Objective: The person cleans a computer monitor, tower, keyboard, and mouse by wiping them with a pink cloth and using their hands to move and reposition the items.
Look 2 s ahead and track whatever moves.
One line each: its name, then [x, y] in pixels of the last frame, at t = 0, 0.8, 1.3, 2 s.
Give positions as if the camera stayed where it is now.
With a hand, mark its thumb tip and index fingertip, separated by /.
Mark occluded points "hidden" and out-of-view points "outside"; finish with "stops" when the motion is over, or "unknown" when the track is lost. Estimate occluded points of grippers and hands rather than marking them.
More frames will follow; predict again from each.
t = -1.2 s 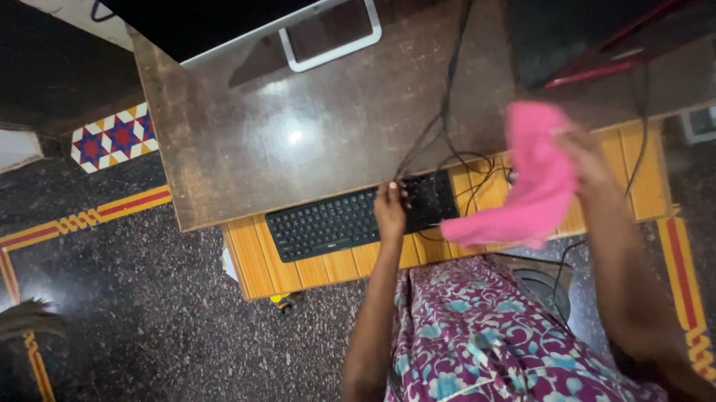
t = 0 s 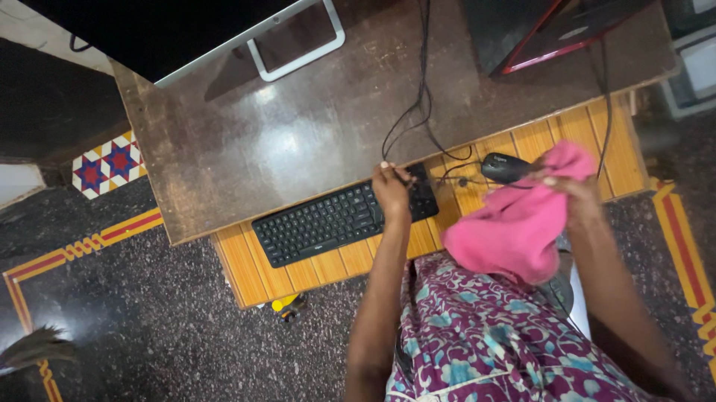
pink cloth: [519, 219] [587, 204] [544, 189] [519, 205]
black computer mouse: [505, 169] [505, 169] [505, 169] [469, 172]
bunch of black cables: [402, 124] [367, 120] [364, 128] [358, 129]
left hand: [385, 161]/[397, 165] [338, 157]/[354, 148] [400, 178]/[395, 165] [393, 180]/[390, 178]
right hand: [538, 182]/[541, 172] [631, 158]/[642, 142] [522, 151]/[535, 123] [471, 196]/[450, 177]

